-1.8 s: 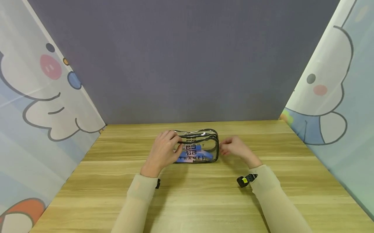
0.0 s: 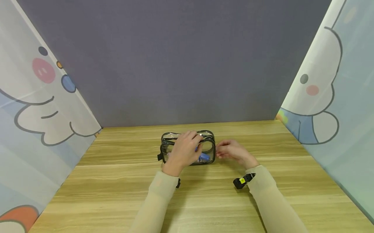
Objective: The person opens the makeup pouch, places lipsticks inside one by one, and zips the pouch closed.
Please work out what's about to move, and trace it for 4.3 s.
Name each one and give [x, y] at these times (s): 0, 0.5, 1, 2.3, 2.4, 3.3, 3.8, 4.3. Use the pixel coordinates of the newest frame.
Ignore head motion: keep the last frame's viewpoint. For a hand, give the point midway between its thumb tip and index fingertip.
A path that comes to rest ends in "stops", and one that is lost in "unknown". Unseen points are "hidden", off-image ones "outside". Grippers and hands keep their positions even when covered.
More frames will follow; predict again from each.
right hand: [216, 152] [217, 152] [217, 151] [217, 149] [217, 148] [217, 145] [217, 143] [217, 142]

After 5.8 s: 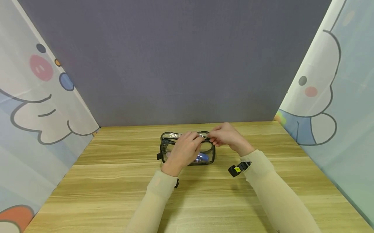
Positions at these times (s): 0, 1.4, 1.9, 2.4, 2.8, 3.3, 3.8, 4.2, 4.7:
left hand: [202, 145] [193, 147] stops
right hand: [209, 138] [210, 138] [208, 139] [207, 138] [205, 139] [201, 138] [198, 138] [204, 139] [207, 139]

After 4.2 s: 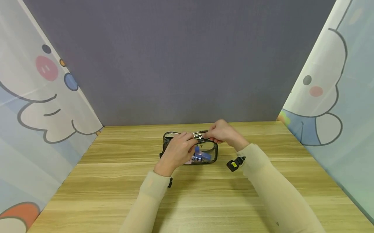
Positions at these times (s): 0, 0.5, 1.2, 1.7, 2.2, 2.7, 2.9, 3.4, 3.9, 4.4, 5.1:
left hand: [196, 147] [195, 146] [195, 147] [199, 143] [205, 139] [206, 139] [205, 138] [202, 140] [195, 141] [192, 140] [189, 140]

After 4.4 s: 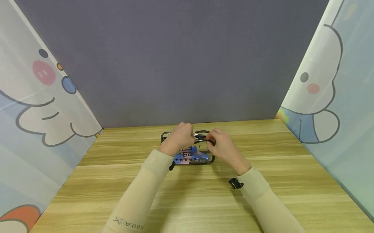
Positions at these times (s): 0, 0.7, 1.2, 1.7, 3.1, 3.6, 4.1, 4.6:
left hand: [189, 140] [186, 141] [184, 140] [185, 140] [179, 141] [180, 141] [177, 140] [176, 141]

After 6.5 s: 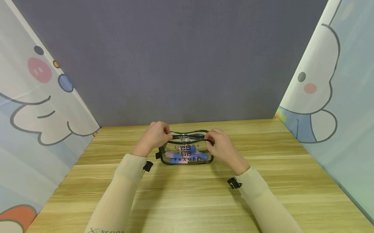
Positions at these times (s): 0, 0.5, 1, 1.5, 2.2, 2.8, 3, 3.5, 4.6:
left hand: [167, 138] [161, 139] [158, 139] [157, 140] [156, 141] [155, 142] [156, 142] [155, 143] [154, 149]

